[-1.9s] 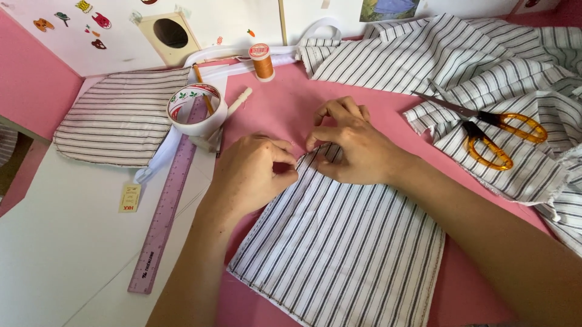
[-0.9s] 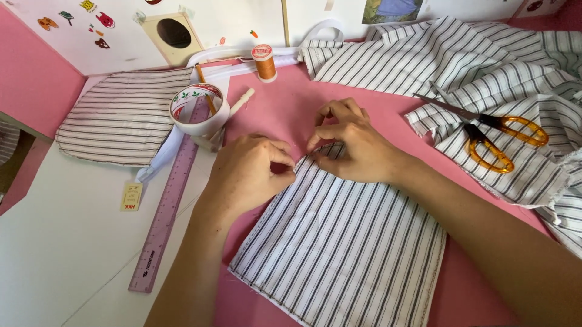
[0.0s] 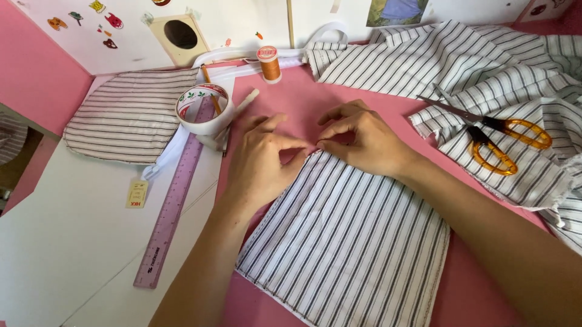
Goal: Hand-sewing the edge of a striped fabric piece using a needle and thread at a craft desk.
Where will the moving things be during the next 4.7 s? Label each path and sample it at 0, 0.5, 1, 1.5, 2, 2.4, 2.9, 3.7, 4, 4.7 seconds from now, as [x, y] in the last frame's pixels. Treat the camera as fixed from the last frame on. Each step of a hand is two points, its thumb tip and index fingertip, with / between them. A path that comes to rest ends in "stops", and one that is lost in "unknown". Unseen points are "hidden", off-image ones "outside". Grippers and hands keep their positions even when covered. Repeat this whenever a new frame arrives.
left hand: [304, 151]/[308, 145] [311, 151]/[286, 98] [312, 152]/[282, 97] [314, 154]/[287, 97] [312, 154]/[295, 100] [311, 155]/[315, 150] [308, 162]/[310, 152] [304, 164]/[308, 154] [304, 159]/[309, 149] [318, 157]/[316, 153]
right hand: [320, 147]/[314, 144] [321, 155]/[312, 151] [323, 154]/[318, 151] [323, 154]/[321, 155] [330, 149]/[329, 146] [326, 144]/[326, 146] [324, 145]/[323, 147] [330, 148]/[335, 151] stops

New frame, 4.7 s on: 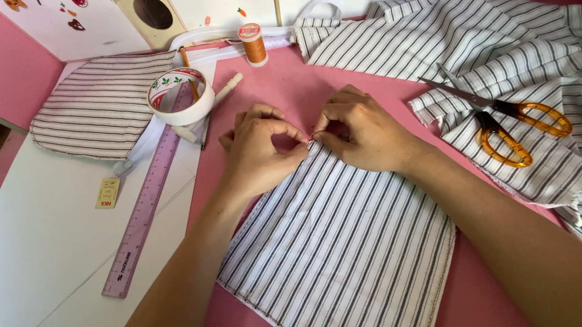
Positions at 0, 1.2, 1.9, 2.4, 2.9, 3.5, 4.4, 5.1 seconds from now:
striped fabric piece with rounded end: [345, 236] [346, 233] [344, 236] [342, 235] [343, 236] [341, 234] [333, 223] [333, 223]
orange-handled scissors: [495, 113] [495, 113] [494, 121] [434, 146] [373, 189] [362, 186] [398, 94] [402, 92]
sewing needle: [311, 139] hidden [325, 120] stops
left hand: [305, 149]/[303, 145] [300, 147]/[303, 138] [296, 149]/[294, 161] [287, 148]/[292, 140] [286, 146]/[290, 135] [286, 144]/[290, 134] [253, 120]/[251, 113] outside
right hand: [318, 142]/[322, 141] [309, 139]/[301, 131] [498, 159]/[500, 125] [444, 193]/[427, 144] [386, 219]/[373, 176] [385, 200]/[362, 181] [417, 100]/[424, 94] [400, 97]/[408, 84]

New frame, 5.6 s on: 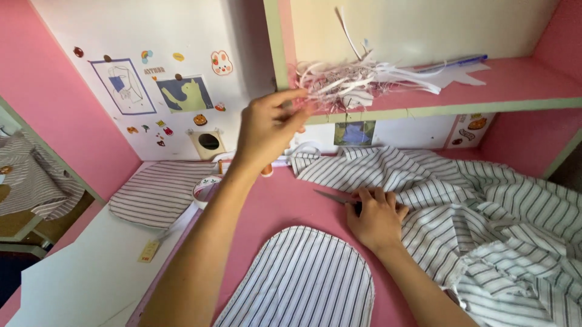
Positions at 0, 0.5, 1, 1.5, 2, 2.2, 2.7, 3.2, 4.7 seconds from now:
striped fabric piece with rounded end: [298, 289] [298, 289] [288, 238] [289, 226] [263, 288] [256, 326] outside outside [284, 308]
left hand: [313, 109]/[310, 93] [271, 212]/[270, 228] [238, 191]/[244, 196] [243, 186]/[249, 188] [189, 267]/[209, 239] [190, 297]/[175, 260] [249, 312]/[236, 255] outside/[221, 324] [247, 309]/[233, 265]
right hand: [348, 207]/[355, 200] [326, 211]/[328, 208] [310, 232]/[311, 227] [335, 288]/[321, 281] [372, 294]/[360, 232] [343, 269]/[345, 223] outside/[279, 274] outside/[276, 298] [277, 303]/[297, 259]

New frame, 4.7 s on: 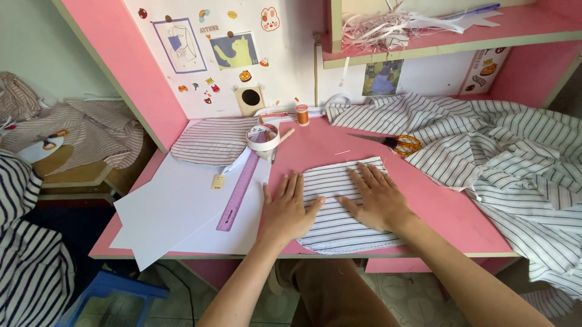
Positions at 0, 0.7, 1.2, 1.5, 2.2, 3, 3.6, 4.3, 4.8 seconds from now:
left hand: [322, 198]/[302, 177] [332, 220]/[332, 193] [329, 249]/[331, 248] [324, 248]/[326, 245] [305, 241]/[304, 243] [249, 237]/[249, 244] outside/[371, 8] [361, 70]/[372, 47] [352, 197]/[355, 173]
right hand: [341, 199]/[350, 173] [336, 197]/[349, 171] [337, 198]/[351, 173] [336, 198]/[350, 173] [337, 197]/[349, 173] [337, 198]/[349, 174] [333, 190]/[344, 163] [334, 189]/[349, 159] [354, 174]/[354, 157]

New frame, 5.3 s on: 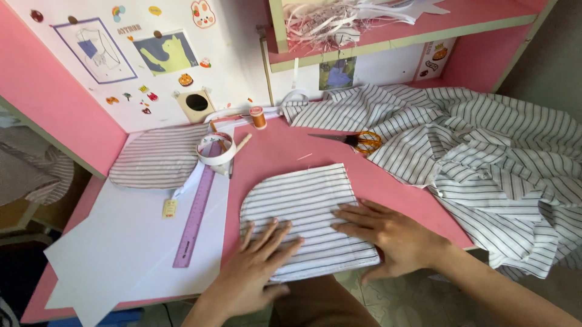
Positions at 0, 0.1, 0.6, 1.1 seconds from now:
left hand: [287, 293]/[305, 242] [283, 286]/[308, 248] [261, 196]/[258, 193] [287, 209]/[285, 179]
right hand: [358, 287]/[333, 229] [360, 282]/[336, 232] [368, 176]/[387, 201] [321, 222]/[309, 197]

